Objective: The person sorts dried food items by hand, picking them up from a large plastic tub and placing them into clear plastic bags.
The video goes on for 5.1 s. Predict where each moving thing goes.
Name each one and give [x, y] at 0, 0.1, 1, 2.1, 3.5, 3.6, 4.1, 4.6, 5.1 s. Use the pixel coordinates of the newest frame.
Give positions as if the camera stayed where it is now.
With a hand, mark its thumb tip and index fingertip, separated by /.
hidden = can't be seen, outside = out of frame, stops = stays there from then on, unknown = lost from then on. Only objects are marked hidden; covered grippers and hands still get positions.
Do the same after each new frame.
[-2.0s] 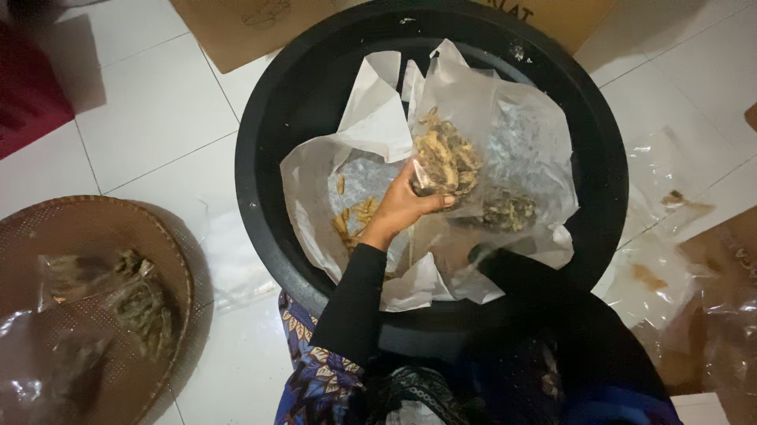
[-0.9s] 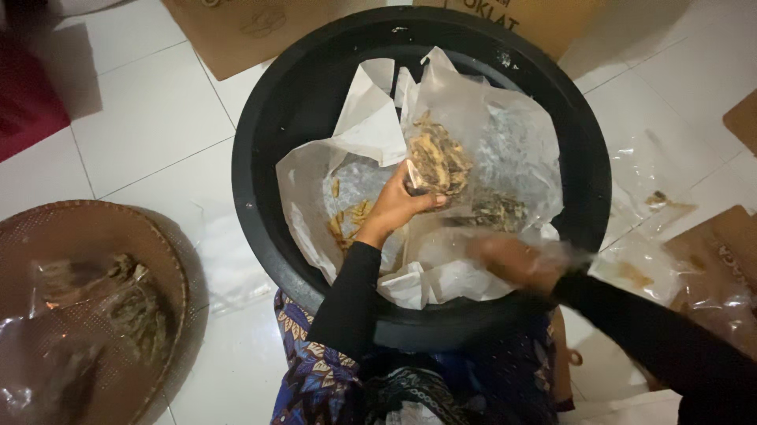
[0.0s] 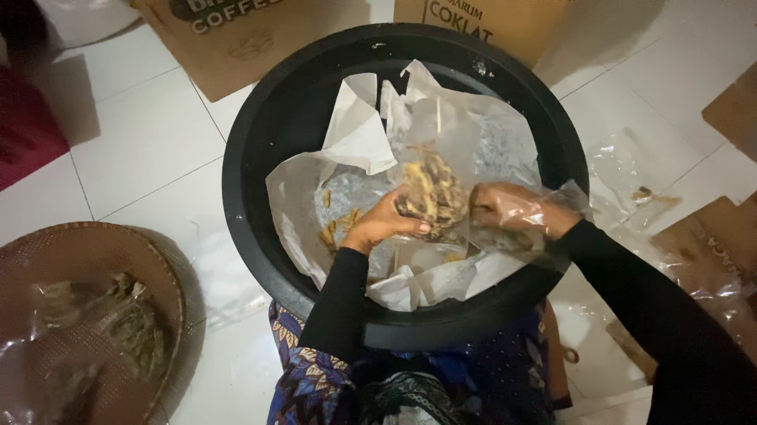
clear bag filled with tan dried food: [431, 183] [432, 183] [431, 180] [462, 206] [440, 236] [445, 232] [440, 208] [410, 174] [377, 154]
clear bag of dark dried food: [509, 234] [509, 237] [533, 235] hidden hidden hidden hidden [482, 228] [470, 211]
left hand: [423, 227]/[418, 188] [427, 228]/[423, 190] [426, 220]/[418, 184] [438, 239]/[445, 204] [440, 239]/[448, 204] [441, 236]/[448, 198] [439, 230]/[434, 198] [418, 201]/[408, 173] [395, 183]/[380, 161]
right hand: [476, 222]/[475, 212] [474, 222]/[471, 213] [526, 227]/[512, 214] [592, 156]/[599, 144] [475, 206]/[467, 196] [475, 210]/[473, 204] [446, 195]/[447, 187] [498, 112]/[505, 102] [474, 191]/[471, 186]

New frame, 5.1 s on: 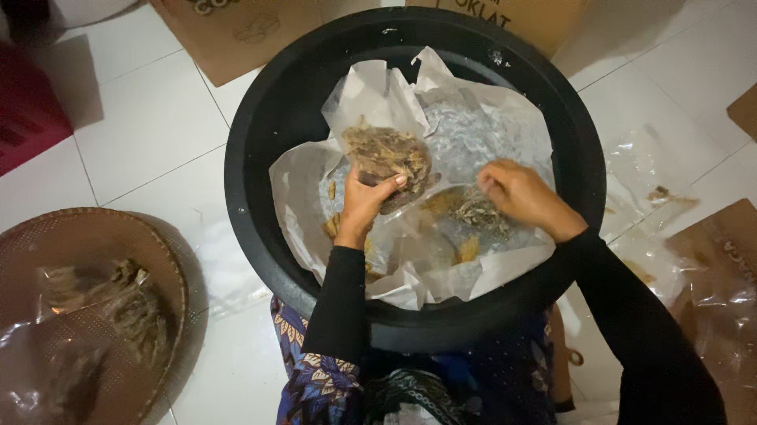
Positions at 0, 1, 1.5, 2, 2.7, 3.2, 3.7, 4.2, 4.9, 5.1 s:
clear bag filled with tan dried food: [384, 148] [391, 147] [396, 150] [398, 150] [404, 149] [407, 158] [412, 157] [422, 173] [452, 208] [453, 208]
clear bag of dark dried food: [479, 213] [479, 213] [479, 210] [480, 201] [478, 209] [465, 208] [491, 242] stops
left hand: [402, 178]/[387, 155] [405, 177]/[389, 152] [409, 178]/[392, 150] [411, 179]/[393, 152] [414, 181]/[397, 153] [415, 185]/[401, 156] [419, 188]/[404, 158] [424, 196]/[406, 162] [442, 231]/[448, 196] [442, 231]/[447, 197]
right hand: [484, 190]/[481, 185] [523, 204]/[515, 176] [530, 194]/[532, 191] [523, 172]/[525, 168] [513, 230]/[511, 220] [474, 220]/[465, 201] [468, 214]/[461, 194] [505, 232]/[508, 229] [513, 163]/[525, 152] [513, 175]/[534, 167]

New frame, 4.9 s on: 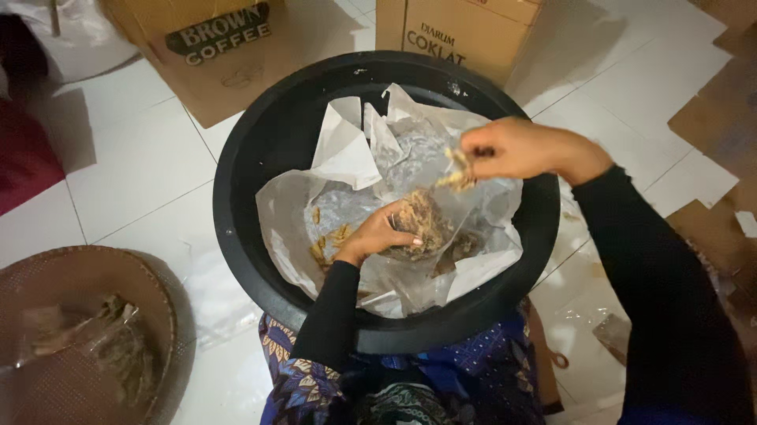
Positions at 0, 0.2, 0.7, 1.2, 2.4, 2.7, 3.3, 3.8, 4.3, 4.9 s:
clear bag filled with tan dried food: [426, 221] [427, 221] [427, 219] [429, 227] [17, 389] [86, 387] [92, 407] [132, 403] stops
small pale dried food pieces: [457, 171] [464, 181] [433, 178] hidden hidden hidden hidden hidden hidden hidden
left hand: [418, 243]/[422, 211] [418, 243]/[421, 212] [416, 240]/[417, 210] [418, 243]/[421, 211] [39, 383]/[13, 381] [100, 386]/[59, 398] [92, 410]/[85, 409] outside [243, 320]/[216, 309] [248, 344]/[248, 335]
right hand: [468, 174]/[478, 164] [471, 184]/[489, 177] [442, 189]/[438, 171] [432, 185]/[421, 170] [480, 193]/[477, 190] [474, 199]/[471, 195] [462, 213]/[459, 207] [451, 230]/[450, 225] [451, 229]/[451, 224] [448, 238]/[448, 234]

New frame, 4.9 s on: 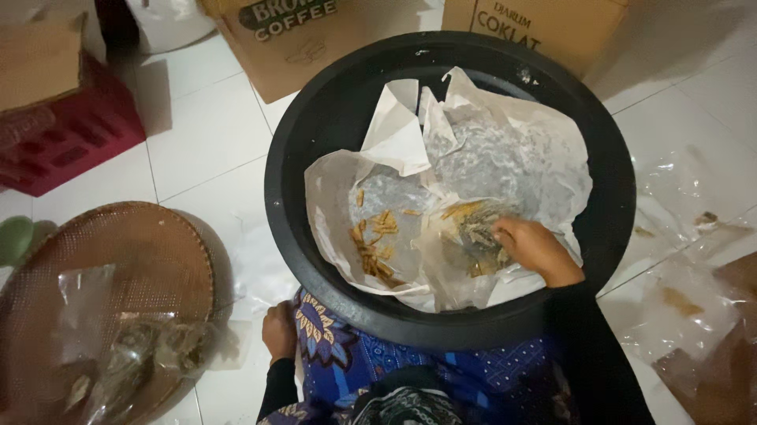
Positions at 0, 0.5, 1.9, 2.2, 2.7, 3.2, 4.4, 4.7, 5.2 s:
small clear plastic bag: hidden hidden [449, 228] [437, 220] [438, 227] [441, 240] [448, 249] [448, 237] [444, 237]
left hand: [288, 309]/[289, 301] [285, 309]/[272, 302] [438, 206]/[436, 189] [428, 195]/[421, 197] [432, 195]/[421, 195] [434, 212]/[448, 208] [417, 198]/[417, 197] stops
right hand: [497, 235]/[497, 231] [495, 237]/[496, 234] [460, 196]/[459, 177] [456, 190]/[454, 170] [450, 197]/[452, 190] [455, 235]/[451, 211] [431, 242]/[421, 216] [523, 254]/[520, 250] [495, 234]/[489, 213]

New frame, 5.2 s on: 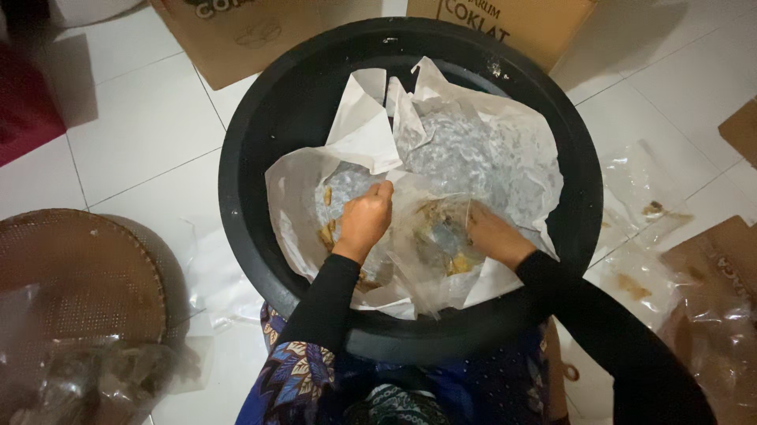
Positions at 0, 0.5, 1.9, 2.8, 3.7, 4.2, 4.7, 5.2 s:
left hand: [384, 197]/[385, 195] [385, 200]/[385, 200] [404, 201]/[397, 200] [401, 197]/[396, 197] stops
right hand: [467, 233]/[460, 212] [463, 241]/[452, 213] [457, 231]/[437, 221] [455, 214]/[443, 210] [453, 258]/[445, 246] [445, 264]/[424, 233] [454, 239]/[471, 211] [449, 224]/[457, 200]

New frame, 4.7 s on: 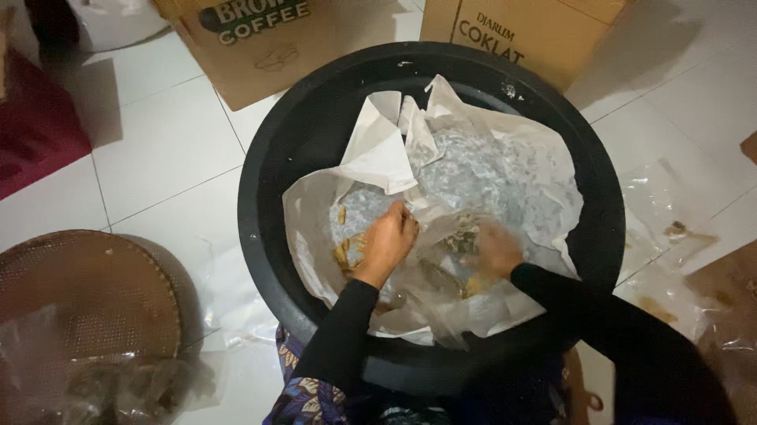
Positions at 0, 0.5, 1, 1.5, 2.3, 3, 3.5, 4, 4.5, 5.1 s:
clear bag of dark dried food: [461, 240] [461, 240] [461, 240] [461, 240] [461, 240] [455, 238] [446, 241] [448, 231] [480, 192] [516, 158]
small clear plastic bag: [431, 272] [432, 267] [435, 266] [436, 269] [427, 271] [423, 258] [424, 267] [423, 267] [419, 265] [419, 258]
dark dried food piece: hidden hidden hidden [528, 241] [412, 222] [403, 212] [404, 216] [402, 213] [400, 211] [398, 207]
left hand: [413, 217]/[405, 216] [413, 216]/[406, 216] [407, 213]/[402, 213] [419, 215]/[413, 216] [401, 206]/[395, 204] [397, 206]/[392, 206] [395, 207]/[391, 207] [392, 202]/[388, 201] [389, 198]/[385, 197] [387, 197]/[383, 198]
right hand: [468, 259]/[484, 231] [462, 243]/[470, 219] [463, 240]/[461, 228] [523, 255]/[511, 241] [508, 269]/[511, 270] [460, 203]/[479, 198] [444, 199]/[448, 202] [455, 188]/[451, 194] [514, 149]/[512, 154] [598, 138]/[596, 140]

